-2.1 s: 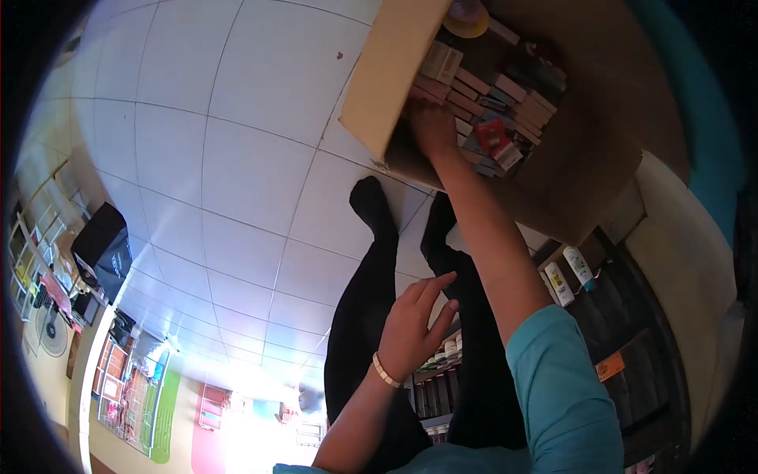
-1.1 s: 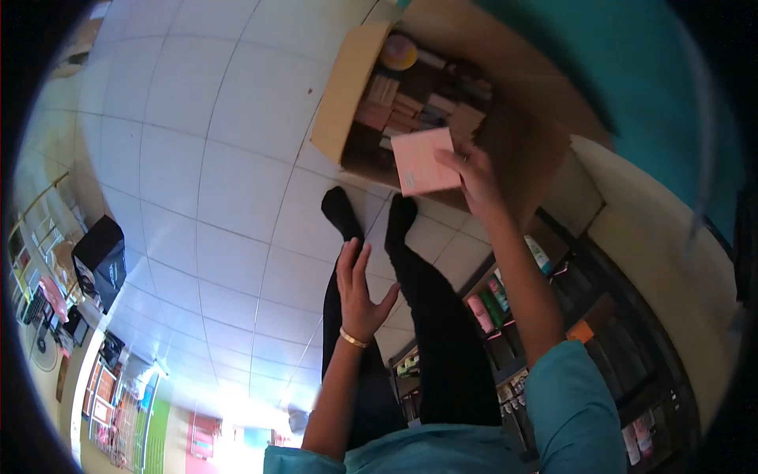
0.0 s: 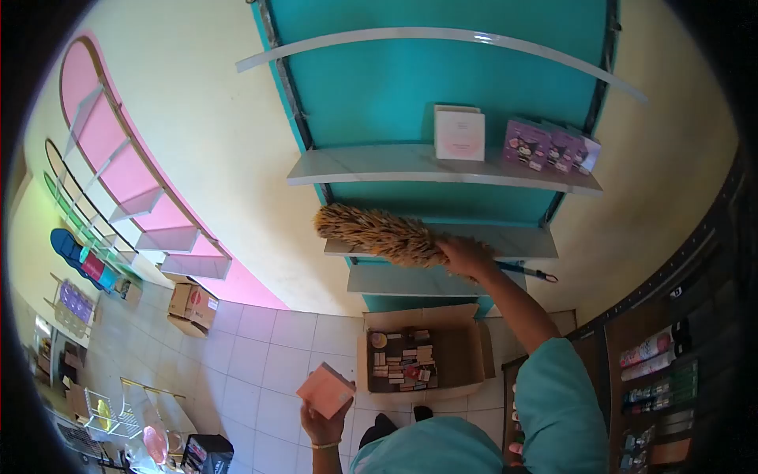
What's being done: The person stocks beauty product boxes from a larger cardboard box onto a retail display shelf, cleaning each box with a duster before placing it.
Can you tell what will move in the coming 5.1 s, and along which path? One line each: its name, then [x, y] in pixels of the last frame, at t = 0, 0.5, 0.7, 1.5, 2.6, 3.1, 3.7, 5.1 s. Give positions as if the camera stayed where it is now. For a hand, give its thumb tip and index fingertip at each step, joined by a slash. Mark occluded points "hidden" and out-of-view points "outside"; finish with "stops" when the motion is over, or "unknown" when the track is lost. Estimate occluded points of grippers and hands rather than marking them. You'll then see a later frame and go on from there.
pink square product box: [324, 390] [306, 377] [283, 401] hidden outside [324, 424] [322, 352] [323, 143]
brown feather duster: [400, 239] [368, 337] [356, 401] outside outside [356, 465] [423, 254] [408, 226]
left hand: [305, 399]/[321, 377] [305, 398]/[309, 375] [280, 429]/[294, 392] outside outside [309, 469]/[322, 450] [316, 364]/[318, 342] [308, 158]/[301, 143]
right hand: [441, 267]/[437, 240] [436, 393]/[427, 366] [426, 429]/[419, 408] outside outside outside [477, 286]/[474, 266] [328, 149]/[332, 130]

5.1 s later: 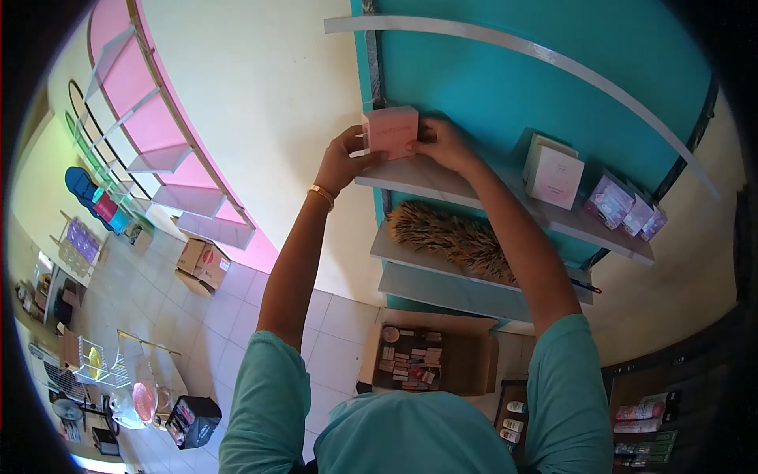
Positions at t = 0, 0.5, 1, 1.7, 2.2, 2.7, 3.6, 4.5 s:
left hand: [384, 156]/[376, 134] [385, 157]/[377, 140] [385, 160]/[377, 141] [320, 184]/[317, 165] [363, 402]/[363, 398] [377, 425]/[375, 421] [402, 409]/[401, 404] [397, 402]/[398, 399]
right hand: [406, 148]/[411, 125] [409, 152]/[413, 119] [409, 154]/[412, 124] [442, 157]/[454, 121] [461, 356]/[463, 331] [426, 382]/[419, 372] [390, 374]/[391, 366] [400, 374]/[395, 365]

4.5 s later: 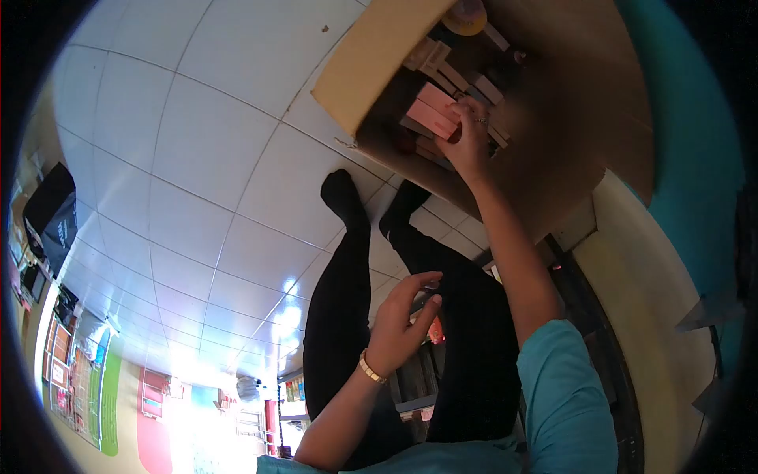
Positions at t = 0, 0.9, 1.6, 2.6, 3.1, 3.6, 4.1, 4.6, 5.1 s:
pink square product box: [439, 102] [461, 112] [500, 132] hidden hidden hidden hidden hidden hidden
pink product box: [430, 120] [448, 127] [466, 138] hidden hidden hidden hidden hidden hidden
left hand: [439, 300]/[439, 276] [459, 309]/[458, 293] [434, 307]/[435, 290] unknown
right hand: [439, 134]/[449, 108] [447, 138]/[472, 111] [484, 142]/[509, 125] unknown

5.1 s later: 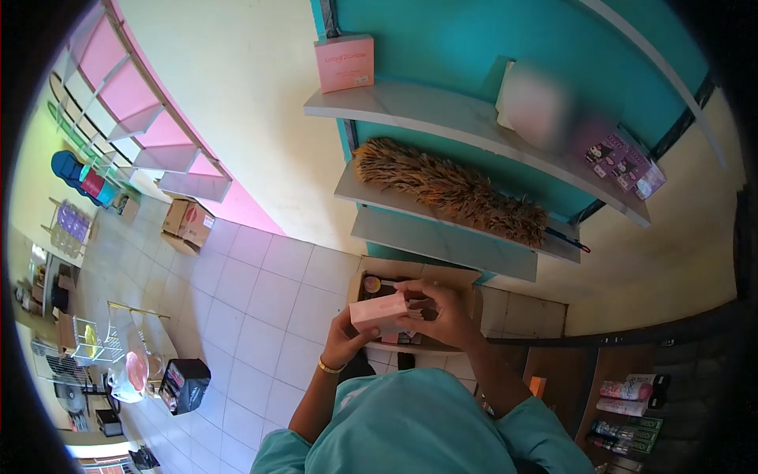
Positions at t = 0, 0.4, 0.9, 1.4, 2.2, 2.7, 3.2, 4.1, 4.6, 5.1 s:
brown feather duster: [452, 191] [452, 191] [441, 206] [388, 273] [427, 267] [386, 284] [398, 260] [390, 275] [397, 272] [453, 193]
pink square product box: [381, 313] [369, 304] [348, 306] [330, 290] [328, 291] [313, 280] [334, 272] [331, 299] [301, 284] [306, 199]
left hand: [377, 332]/[373, 307] [353, 310]/[359, 298] [322, 308]/[348, 286] [309, 302]/[327, 276] [339, 309]/[318, 280] [288, 296]/[315, 265] [317, 282]/[338, 264] [295, 314]/[319, 284] [274, 299]/[291, 268] [292, 209]/[281, 185]
right hand: [402, 324]/[399, 289] [511, 232]/[520, 211] [513, 270]/[514, 246] [469, 349]/[470, 338] [505, 350]/[501, 335] [475, 361]/[474, 349] [479, 359]/[480, 345] [497, 332]/[498, 323] [499, 327]/[501, 314] [537, 227]/[537, 209]

